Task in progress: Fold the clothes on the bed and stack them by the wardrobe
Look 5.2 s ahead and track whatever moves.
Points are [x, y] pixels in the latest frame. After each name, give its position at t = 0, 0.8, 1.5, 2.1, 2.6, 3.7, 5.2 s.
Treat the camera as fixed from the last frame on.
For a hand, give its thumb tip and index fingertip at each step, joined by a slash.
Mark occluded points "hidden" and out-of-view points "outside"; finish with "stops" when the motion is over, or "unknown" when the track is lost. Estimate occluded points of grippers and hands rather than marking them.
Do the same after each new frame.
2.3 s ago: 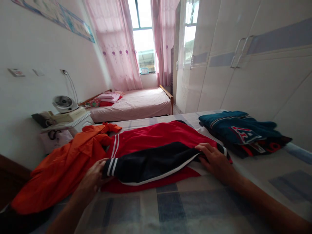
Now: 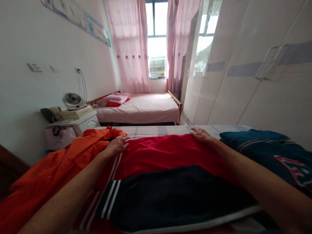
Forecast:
red, navy and white track jacket: [163, 179] [164, 176] [174, 185] [179, 182] [181, 182] [172, 187] [176, 187]
left hand: [129, 144]/[131, 139] [127, 143]/[127, 141] [116, 171]/[123, 166] [144, 159]/[147, 153] [148, 166]/[148, 155] [148, 166]/[148, 156] [185, 143]/[189, 141]
right hand: [191, 132]/[191, 129] [192, 136]/[191, 136] [216, 154]/[213, 153] [204, 138]/[203, 141] [204, 144]/[201, 144] [209, 161]/[202, 148] [212, 154]/[210, 155]

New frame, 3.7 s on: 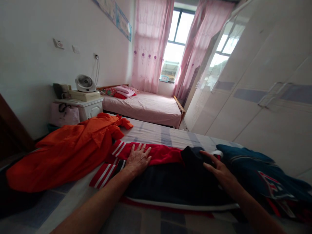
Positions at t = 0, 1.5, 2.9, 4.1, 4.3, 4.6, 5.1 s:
red, navy and white track jacket: [168, 179] [174, 178] [173, 182] [178, 174] [178, 173] [173, 175] [175, 178]
left hand: [150, 157]/[151, 149] [190, 143]/[192, 143] [134, 164]/[134, 152] [124, 128]/[122, 120] [124, 142]/[124, 133] [124, 150]/[122, 142] [136, 158]/[138, 147]
right hand: [205, 163]/[201, 153] [209, 159]/[206, 160] [221, 176]/[208, 169] [221, 162]/[215, 162] [216, 149]/[213, 153] [211, 146]/[209, 151] [203, 147]/[201, 141]

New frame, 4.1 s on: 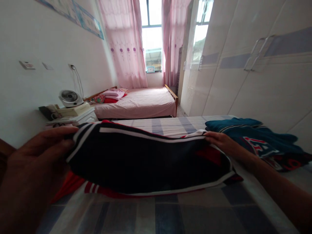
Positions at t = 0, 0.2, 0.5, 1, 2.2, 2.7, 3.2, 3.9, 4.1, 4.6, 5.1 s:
red, navy and white track jacket: [156, 161] [162, 160] [161, 163] [163, 166] [164, 162] [163, 159] [161, 155] [133, 164] [134, 162] [157, 142] [162, 163]
left hand: [79, 136]/[79, 128] [100, 147]/[100, 138] [108, 153]/[107, 146] [121, 157]/[123, 147] [133, 164]/[132, 154] [172, 171]/[172, 159] [148, 151]/[160, 142] [96, 194]/[99, 190] [104, 180]/[106, 178] [118, 137]/[124, 136] [150, 150]/[150, 140]
right hand: [205, 138]/[201, 139] [199, 127]/[199, 131] [195, 125]/[196, 131] [187, 129]/[186, 123] [222, 154]/[224, 153] unknown

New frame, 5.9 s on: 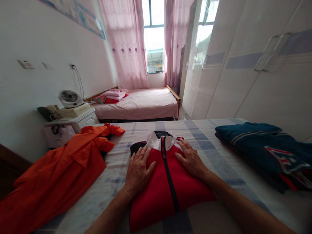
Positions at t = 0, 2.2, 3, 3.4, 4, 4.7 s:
red, navy and white track jacket: [168, 177] hidden [298, 156] stops
left hand: [154, 162]/[151, 149] [141, 155]/[143, 154] [147, 160]/[146, 153] outside [146, 167]/[148, 158] [146, 167]/[147, 158]

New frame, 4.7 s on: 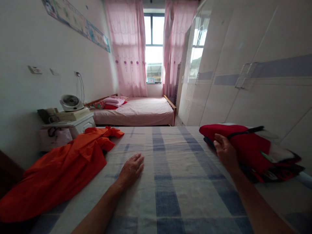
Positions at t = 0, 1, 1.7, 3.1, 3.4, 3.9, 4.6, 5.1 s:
orange garment: [61, 172] [61, 172] [61, 172] [61, 172] [61, 172] [61, 172] [61, 172] [57, 167]
left hand: [143, 164]/[145, 157] [143, 165]/[145, 158] [143, 165]/[145, 157] [143, 165]/[145, 158] [143, 165]/[145, 158] [143, 166]/[145, 158] [126, 153]/[130, 146] [86, 139]/[91, 138]
right hand: [217, 141]/[217, 133] [194, 157]/[192, 152] stops

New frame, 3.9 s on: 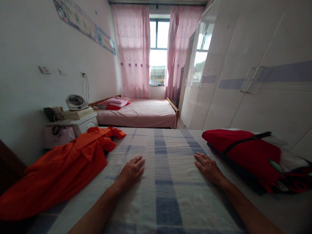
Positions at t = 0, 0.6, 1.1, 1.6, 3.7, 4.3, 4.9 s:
orange garment: [62, 172] [62, 172] [57, 165] [155, 171] [160, 189] [176, 192] [176, 193]
left hand: [143, 168]/[145, 160] [127, 154]/[131, 147] [88, 138]/[93, 137] [183, 216]/[183, 217] [114, 186]/[119, 193] [139, 183]/[146, 182] [150, 173]/[151, 166]
right hand: [196, 162]/[194, 156] [196, 162]/[194, 156] [197, 164]/[195, 158] [197, 162]/[194, 156] [183, 160]/[182, 150] unknown

